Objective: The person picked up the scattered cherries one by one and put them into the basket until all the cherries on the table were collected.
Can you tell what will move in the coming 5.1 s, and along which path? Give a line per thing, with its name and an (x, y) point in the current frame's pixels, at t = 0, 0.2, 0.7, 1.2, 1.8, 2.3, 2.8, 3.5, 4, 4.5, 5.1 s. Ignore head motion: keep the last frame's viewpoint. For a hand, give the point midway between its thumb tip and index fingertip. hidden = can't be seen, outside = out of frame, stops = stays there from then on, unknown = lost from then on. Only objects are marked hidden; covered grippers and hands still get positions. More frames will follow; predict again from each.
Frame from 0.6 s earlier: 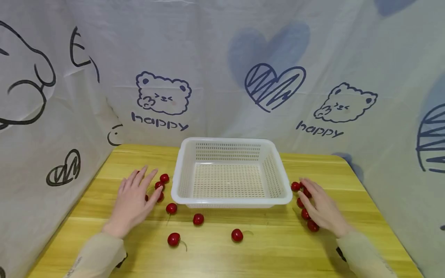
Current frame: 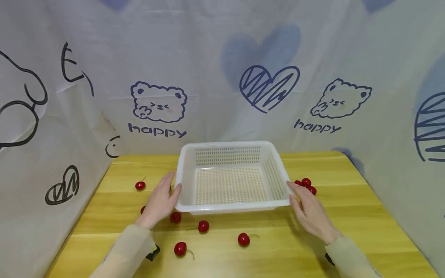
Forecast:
red cherry: (317, 224) (317, 224) (317, 224) (317, 224) (319, 222) (318, 222) (319, 214) (275, 177) (261, 173) (250, 192) (250, 192)
left hand: (179, 176) (181, 173) (183, 171) (185, 174) stops
right hand: (284, 188) (284, 186) (282, 187) (301, 189) (307, 215) (305, 218) (305, 211) (264, 175) (252, 173) (260, 174) (299, 183)

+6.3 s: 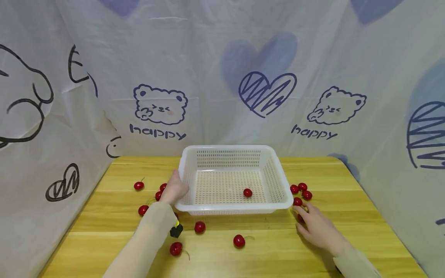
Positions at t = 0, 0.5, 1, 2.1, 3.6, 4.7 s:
red cherry: (300, 219) (299, 219) (301, 220) (307, 198) (273, 183) (256, 201)
right hand: (289, 212) (290, 218) (292, 218) (295, 197) (264, 183) (255, 188)

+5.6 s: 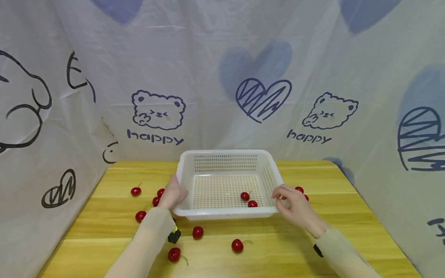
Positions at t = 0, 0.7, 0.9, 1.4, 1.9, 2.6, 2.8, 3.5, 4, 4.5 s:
red cherry: (306, 198) (306, 198) (306, 198) (306, 198) (302, 198) (303, 200) (304, 201) (307, 208) (311, 215) (310, 209)
right hand: (271, 196) (296, 197) (298, 197) (296, 201) (295, 206) (294, 206) (295, 205) (296, 207) (299, 212) (297, 206)

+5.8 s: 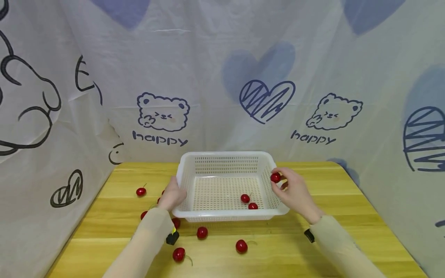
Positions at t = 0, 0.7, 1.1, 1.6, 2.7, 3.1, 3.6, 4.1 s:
red cherry: (276, 178) (265, 186) (264, 186) (257, 200) stops
right hand: (267, 177) (257, 185) (256, 184) (258, 184) (288, 187) (302, 193) (297, 200) (290, 205)

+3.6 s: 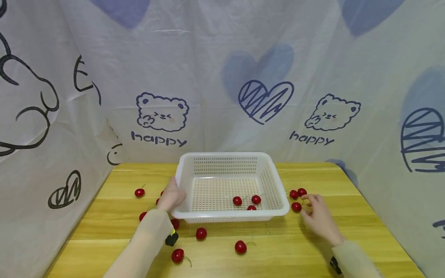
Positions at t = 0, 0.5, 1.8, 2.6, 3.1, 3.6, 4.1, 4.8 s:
red cherry: (296, 207) (295, 208) (297, 218) (297, 213) (295, 201) (294, 189) (281, 184) (260, 190)
right hand: (296, 201) (289, 206) (287, 215) (286, 211) (284, 198) (284, 186) (272, 182) (253, 186)

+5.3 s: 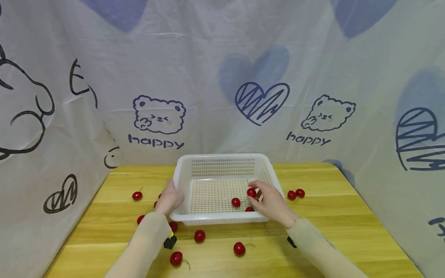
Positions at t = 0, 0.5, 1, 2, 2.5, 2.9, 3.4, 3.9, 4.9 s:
red cherry: (252, 192) (229, 198) stops
right hand: (245, 189) (246, 190) (249, 191) (281, 195) (297, 196) (300, 196) (298, 196) (299, 195) (292, 195)

